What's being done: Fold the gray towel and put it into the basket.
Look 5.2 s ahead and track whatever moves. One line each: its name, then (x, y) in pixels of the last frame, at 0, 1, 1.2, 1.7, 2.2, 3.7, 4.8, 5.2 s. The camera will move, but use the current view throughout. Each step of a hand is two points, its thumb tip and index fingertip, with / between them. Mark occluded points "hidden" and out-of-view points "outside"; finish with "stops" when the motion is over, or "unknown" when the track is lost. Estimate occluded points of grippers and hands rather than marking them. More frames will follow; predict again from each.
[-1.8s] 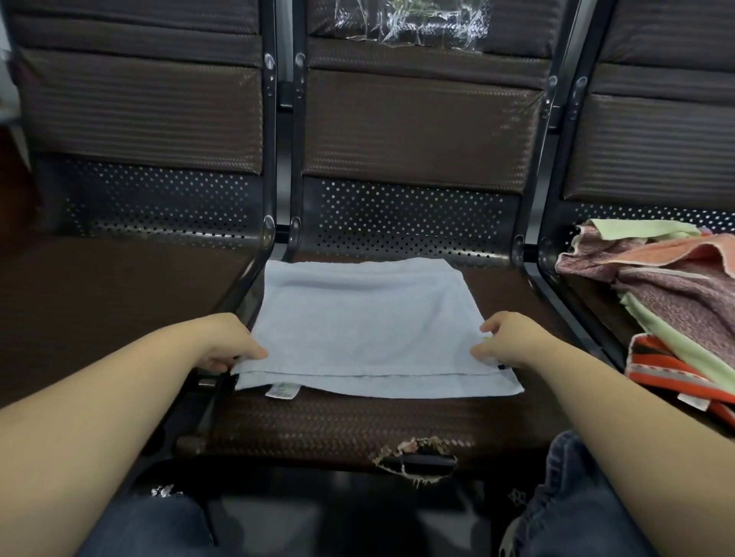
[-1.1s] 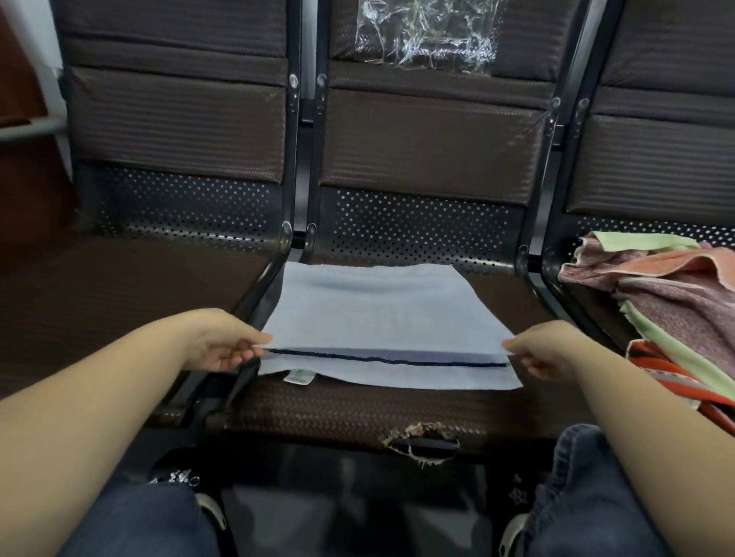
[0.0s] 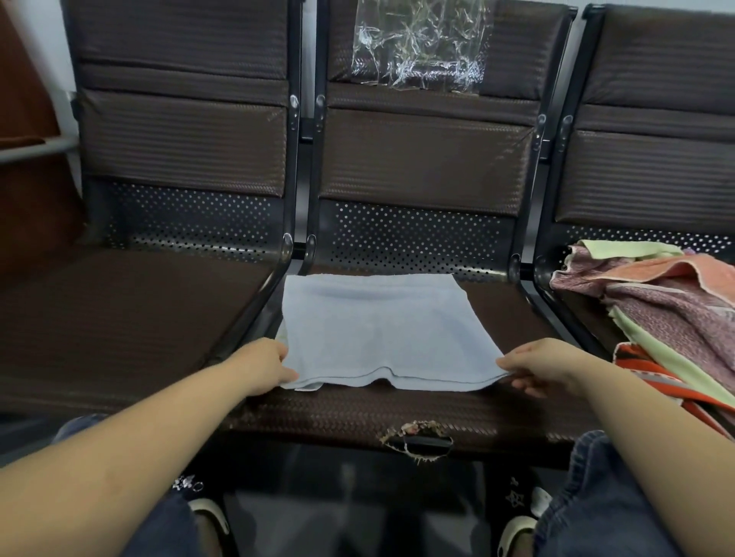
light gray towel: (384, 331) (380, 336) (381, 337) (388, 346) (387, 360) (373, 489) (395, 382) (394, 334)
left hand: (294, 373)/(278, 378) (275, 346)/(285, 348) (268, 353)/(277, 361) (253, 339)/(261, 335) (269, 301)/(284, 293) (236, 451)/(259, 456) (278, 285)/(292, 266) (290, 261)/(301, 244)
right hand: (498, 366)/(499, 369) (499, 368)/(499, 372) (500, 372)/(502, 375) (528, 387)/(532, 386) (527, 305)/(501, 282) (494, 460)/(479, 469) (520, 290)/(505, 268) (514, 268)/(504, 249)

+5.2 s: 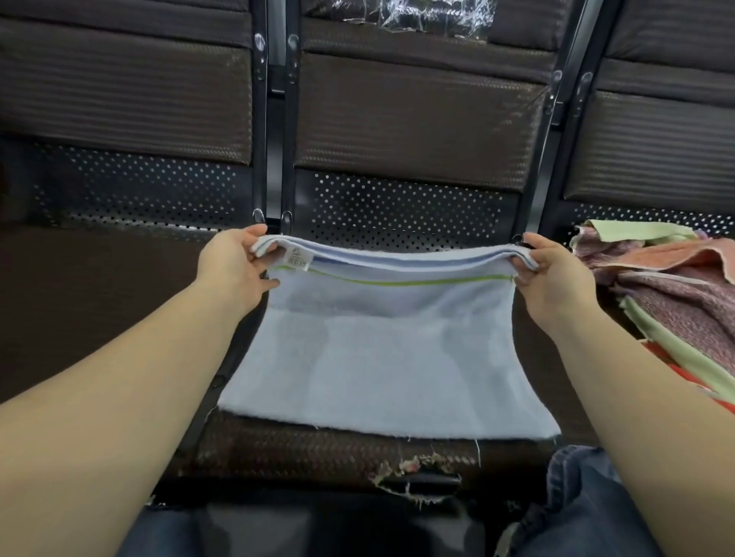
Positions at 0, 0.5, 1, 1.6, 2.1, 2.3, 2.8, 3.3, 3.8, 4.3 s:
light gray towel: (388, 345) (391, 361) (392, 380) (384, 370) (384, 370) (384, 370) (380, 379) (394, 391) (396, 462) (409, 415)
left hand: (257, 251)/(270, 230) (246, 281)/(268, 273) (243, 379)/(233, 388) (366, 361)/(343, 322) (289, 358)/(276, 317) (261, 376)/(268, 340) (244, 407)/(257, 376) (271, 429)/(270, 406) (337, 453)/(329, 427) (335, 413)/(325, 392)
right hand: (531, 260)/(520, 236) (544, 319)/(518, 310) (543, 394)/(543, 396) (396, 356)/(408, 324) (413, 353)/(432, 319) (322, 375)/(338, 335) (255, 399)/(260, 376) (287, 428)/(289, 419) (327, 469)/(332, 450) (417, 371)/(416, 364)

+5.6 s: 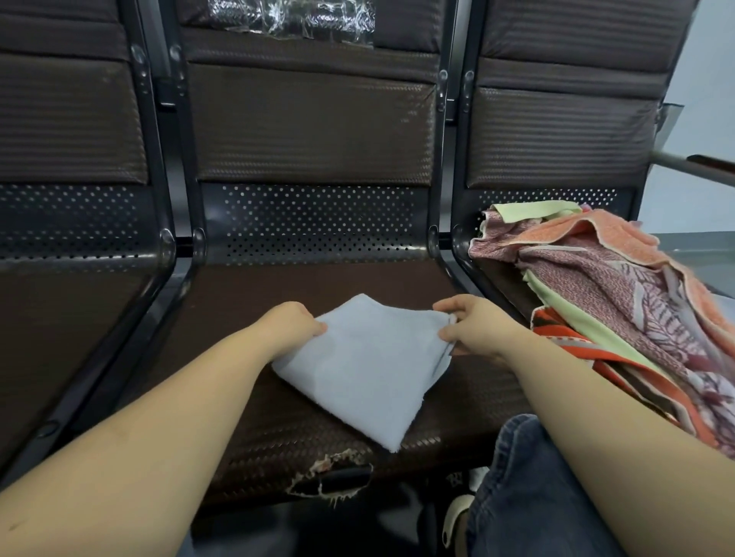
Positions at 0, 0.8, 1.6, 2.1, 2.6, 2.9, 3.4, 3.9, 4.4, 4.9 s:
light gray towel: (367, 365) (366, 370) (335, 397) (340, 393) (622, 423) outside outside outside outside outside
left hand: (324, 323)/(314, 326) (321, 341)/(300, 344) (261, 410)/(276, 329) (259, 371)/(278, 334) (484, 356)/(511, 305) outside outside outside outside outside
right hand: (439, 336)/(430, 311) (422, 353)/(442, 356) (386, 362)/(386, 327) (402, 360)/(381, 318) (685, 425)/(650, 354) outside unknown

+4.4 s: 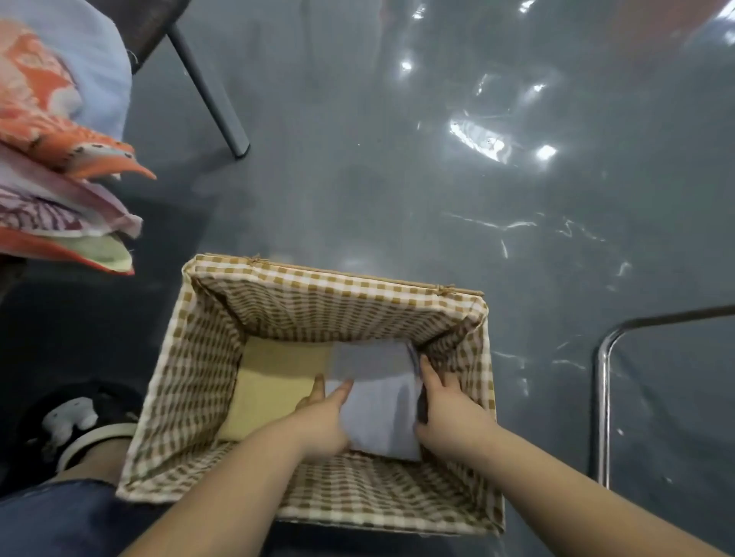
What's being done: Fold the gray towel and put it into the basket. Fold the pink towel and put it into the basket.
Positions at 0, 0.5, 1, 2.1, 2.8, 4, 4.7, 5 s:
light gray towel: (376, 399) (360, 416) (360, 416) hidden hidden hidden hidden hidden
pink patterned towel: (52, 204) (52, 204) (52, 204) outside outside hidden hidden hidden
left hand: (353, 433)/(352, 368) (329, 381)/(324, 326) (96, 340)/(67, 268) outside outside unknown
right hand: (413, 411)/(420, 343) (392, 387)/(388, 325) (193, 306)/(166, 240) outside outside unknown

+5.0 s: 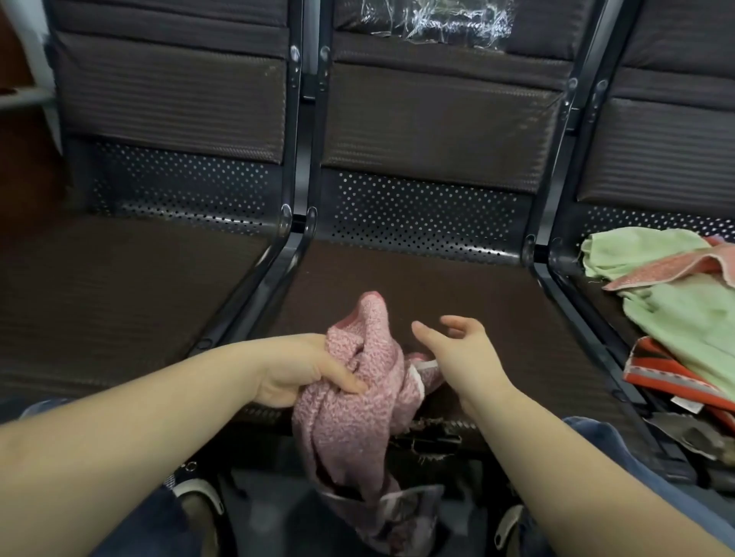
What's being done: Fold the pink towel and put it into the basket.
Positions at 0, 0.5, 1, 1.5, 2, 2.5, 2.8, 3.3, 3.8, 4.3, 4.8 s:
pink patterned towel: (358, 413) (352, 433) (348, 443) (338, 459) (365, 488) (383, 431) (381, 435) (390, 416) (398, 368) (400, 359) (407, 381)
left hand: (360, 396)/(385, 384) (360, 357)/(366, 353) (357, 367)/(327, 360) (268, 331)/(263, 335) (241, 401)/(242, 407) (299, 314)/(292, 312) (358, 375)/(314, 330) (369, 345)/(320, 305) (367, 293)/(332, 261) (367, 266)/(340, 245) (369, 325)/(351, 295)
right hand: (410, 322)/(435, 316) (345, 378)/(355, 345) (377, 355)/(403, 371) (410, 414)/(433, 418) (527, 413)/(548, 421) (528, 328)/(535, 331) (440, 384)/(484, 360) (439, 358)/(489, 339) (445, 311)/(473, 291) (452, 276)/(465, 268) (453, 334)/(473, 313)

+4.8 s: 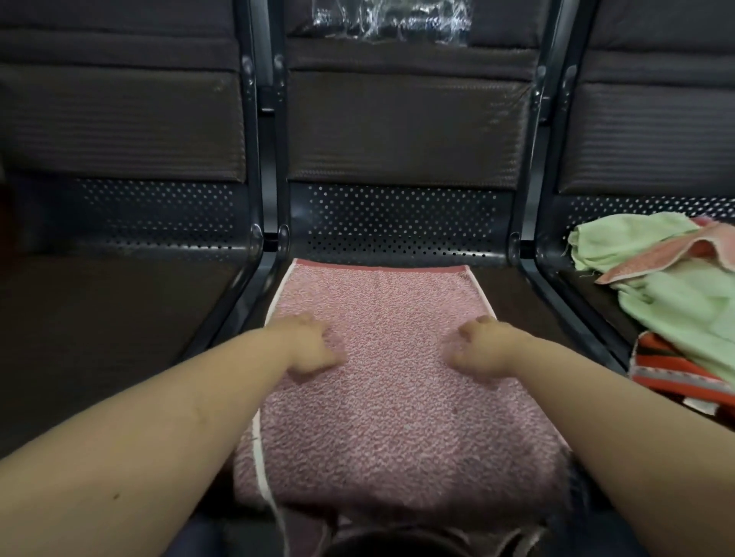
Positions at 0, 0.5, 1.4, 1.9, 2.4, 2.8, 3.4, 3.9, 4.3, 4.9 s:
pink patterned towel: (396, 408) (399, 427) (392, 435) (398, 425) (398, 437) (392, 423) (381, 456) outside outside (382, 438)
left hand: (349, 351)/(328, 318) (274, 412)/(235, 408) (200, 405)/(236, 396) (250, 414)/(258, 409) (254, 343)/(259, 359) (303, 333)/(295, 337) (273, 328)/(274, 340) (208, 505)/(202, 535) (180, 486)/(178, 518) (242, 349)/(231, 381)
right hand: (441, 352)/(461, 324) (517, 423)/(544, 416) (558, 452)/(532, 412) (552, 415)/(547, 408) (546, 348)/(543, 363) (488, 333)/(492, 333) (477, 344)/(478, 350) (557, 518)/(573, 536) (562, 488)/(578, 516) (512, 354)/(521, 377)

